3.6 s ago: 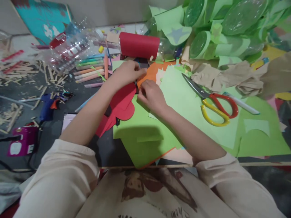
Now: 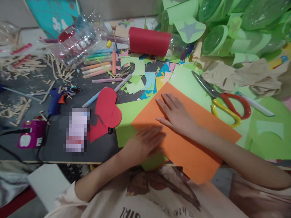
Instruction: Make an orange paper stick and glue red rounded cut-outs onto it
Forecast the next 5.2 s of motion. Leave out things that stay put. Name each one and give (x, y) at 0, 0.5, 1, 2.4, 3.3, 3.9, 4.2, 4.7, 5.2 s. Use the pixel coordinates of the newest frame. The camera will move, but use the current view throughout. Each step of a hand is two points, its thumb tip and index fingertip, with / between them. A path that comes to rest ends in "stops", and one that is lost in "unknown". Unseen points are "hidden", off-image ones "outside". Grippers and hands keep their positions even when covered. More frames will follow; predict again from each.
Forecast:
orange paper sheet: (186, 133) (180, 132) stops
red rounded paper cut-out: (106, 102) (110, 98) (149, 95) (149, 94) stops
black pen: (110, 130) (110, 130) (110, 130) (110, 130) (129, 91) (176, 81) (188, 92) (181, 97) (178, 100)
left hand: (161, 146)/(163, 134) (114, 108)/(112, 99) (150, 111)/(150, 100) (155, 125)/(158, 112) (155, 123)/(158, 108) (156, 125)/(157, 108) stops
right hand: (157, 117)/(157, 99) (150, 129)/(142, 119) (159, 98)/(154, 103) (144, 118)/(138, 119) (129, 83)/(120, 79) (190, 70)/(175, 81) (173, 87)/(172, 88) (167, 93)/(162, 90) (164, 97)/(158, 94)

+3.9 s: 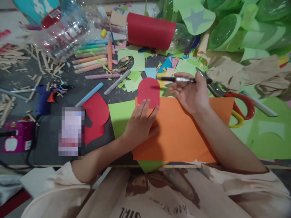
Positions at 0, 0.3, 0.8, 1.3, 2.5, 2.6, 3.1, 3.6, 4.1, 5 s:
red rounded paper cut-out: (149, 93) (149, 92) (148, 92) (148, 91) (149, 91) (148, 91) (148, 91) (148, 92) (148, 92) (135, 85)
black pen: (180, 79) (192, 91) (185, 97) (181, 100) (195, 92) (195, 92) (193, 92) (182, 91) (157, 66) (157, 66)
left hand: (156, 126)/(158, 108) (156, 126)/(158, 108) (156, 126)/(157, 107) (157, 126)/(158, 106) (158, 126)/(158, 106) (158, 126)/(158, 107) (158, 125)/(158, 106) (158, 126)/(158, 106) (161, 127)/(158, 105) (147, 108)/(146, 97)
right hand: (197, 67)/(178, 78) (176, 86)/(175, 87) (170, 93)/(164, 89) (166, 97)/(159, 93) (165, 94)/(172, 98) (166, 94)/(173, 98) (166, 96)/(172, 98) (168, 87)/(172, 77) (170, 91)/(166, 90) (166, 94)/(171, 101)

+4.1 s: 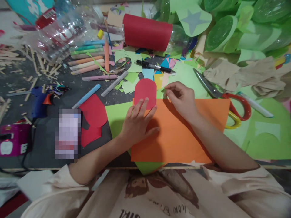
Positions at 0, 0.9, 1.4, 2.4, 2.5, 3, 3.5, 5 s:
orange paper sheet: (178, 131) (180, 131) (183, 128) (179, 109) (180, 116) (173, 141) (167, 139) (167, 138)
red rounded paper cut-out: (145, 93) (132, 86) (130, 89) stops
left hand: (158, 128)/(155, 107) (144, 110)/(144, 98) (149, 116)/(144, 121) (153, 119)/(155, 122) (147, 115)/(153, 110) (148, 110)/(150, 110) (147, 108)/(141, 101) (147, 110)/(141, 101)
right hand: (167, 93)/(164, 92) (164, 95)/(169, 102) (156, 92)/(152, 95) (165, 125)/(168, 115) (170, 131)/(171, 124) (154, 121)/(163, 120) (141, 110)/(148, 112) (142, 104)/(147, 111)

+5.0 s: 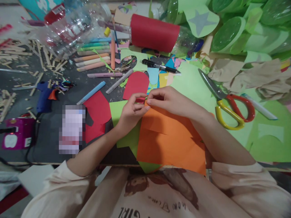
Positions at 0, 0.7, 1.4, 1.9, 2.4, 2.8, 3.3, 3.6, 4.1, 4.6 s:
orange paper sheet: (171, 136) (171, 137) (171, 137) (171, 137) (173, 137) (173, 131) (167, 122) (169, 120) (187, 112) (180, 127)
left hand: (152, 108)/(146, 99) (152, 109)/(146, 94) (151, 108)/(147, 95) (151, 108)/(147, 95) (149, 105)/(143, 105) (144, 101)/(137, 105) (138, 89)/(129, 96) (136, 88)/(128, 94) (145, 110)/(143, 111) (153, 114)/(148, 119)
right hand: (147, 102)/(152, 109) (149, 103)/(152, 106) (149, 102)/(152, 107) (149, 102)/(155, 107) (148, 105)/(153, 110) (152, 102)/(157, 107) (176, 91)/(184, 98) (195, 86)/(197, 91) (204, 64)/(208, 71) (184, 86)/(191, 91)

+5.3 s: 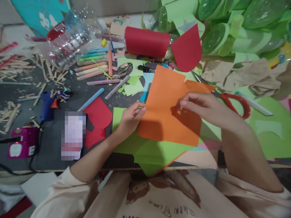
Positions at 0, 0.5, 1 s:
orange paper sheet: (173, 109) (188, 103) (174, 110)
left hand: (146, 110)/(144, 112) (154, 118)/(150, 97) unknown
right hand: (178, 103)/(182, 110) (181, 132)/(164, 130) (152, 129)/(143, 118)

